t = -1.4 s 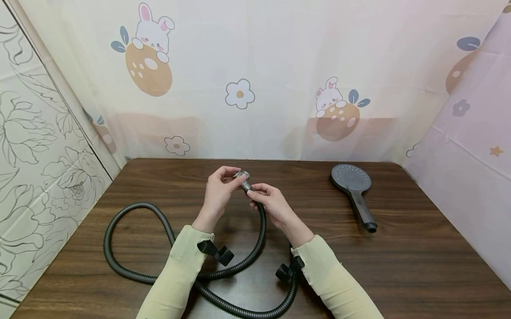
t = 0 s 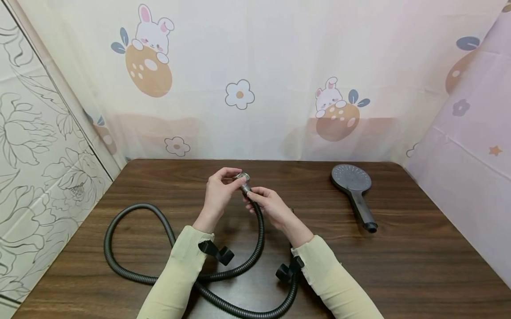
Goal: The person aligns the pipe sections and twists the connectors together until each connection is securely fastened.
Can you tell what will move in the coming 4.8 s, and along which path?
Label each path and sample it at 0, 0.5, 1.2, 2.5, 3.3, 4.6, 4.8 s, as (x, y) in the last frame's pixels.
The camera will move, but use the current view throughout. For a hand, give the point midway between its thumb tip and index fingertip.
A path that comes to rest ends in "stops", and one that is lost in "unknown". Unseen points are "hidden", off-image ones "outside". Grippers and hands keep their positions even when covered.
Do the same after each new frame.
dark gray shower hose: (168, 226) (167, 226) (167, 226) (165, 224) (165, 223) (161, 218) (161, 216)
silver metal angle valve: (243, 178) (241, 178) (235, 175) (223, 170) (222, 171) (214, 179) (214, 180)
left hand: (250, 175) (249, 175) (243, 171) (227, 168) (227, 168) (217, 176) (216, 175)
right hand: (254, 194) (253, 195) (253, 205) (252, 206) (253, 202) (244, 203) (242, 203)

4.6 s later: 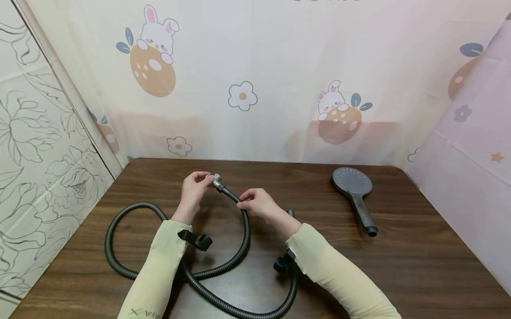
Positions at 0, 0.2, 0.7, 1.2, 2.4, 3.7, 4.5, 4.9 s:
dark gray shower hose: (163, 217) (163, 216) (162, 216) (162, 217) (163, 218) (169, 227) stops
silver metal angle valve: (216, 180) (215, 180) (212, 186) (208, 190) (207, 195) hidden (204, 196) (204, 196)
left hand: (219, 176) (218, 176) (215, 181) (212, 184) (208, 192) (230, 189) (246, 197) (252, 199)
right hand: (245, 204) (243, 204) (238, 208) (237, 211) (237, 217) (265, 196) (284, 197) (292, 197)

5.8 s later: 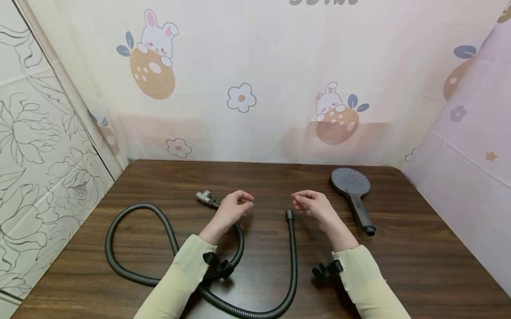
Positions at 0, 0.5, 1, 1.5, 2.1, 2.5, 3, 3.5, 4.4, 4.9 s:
left hand: (260, 202) (265, 206) (271, 210) (278, 210) (284, 214) (288, 214) (291, 216) (294, 216) (296, 218) (298, 218)
right hand: (304, 197) (312, 195) (320, 194) (333, 190) (349, 192) (357, 192) (368, 194) (371, 200) (370, 206) (365, 207)

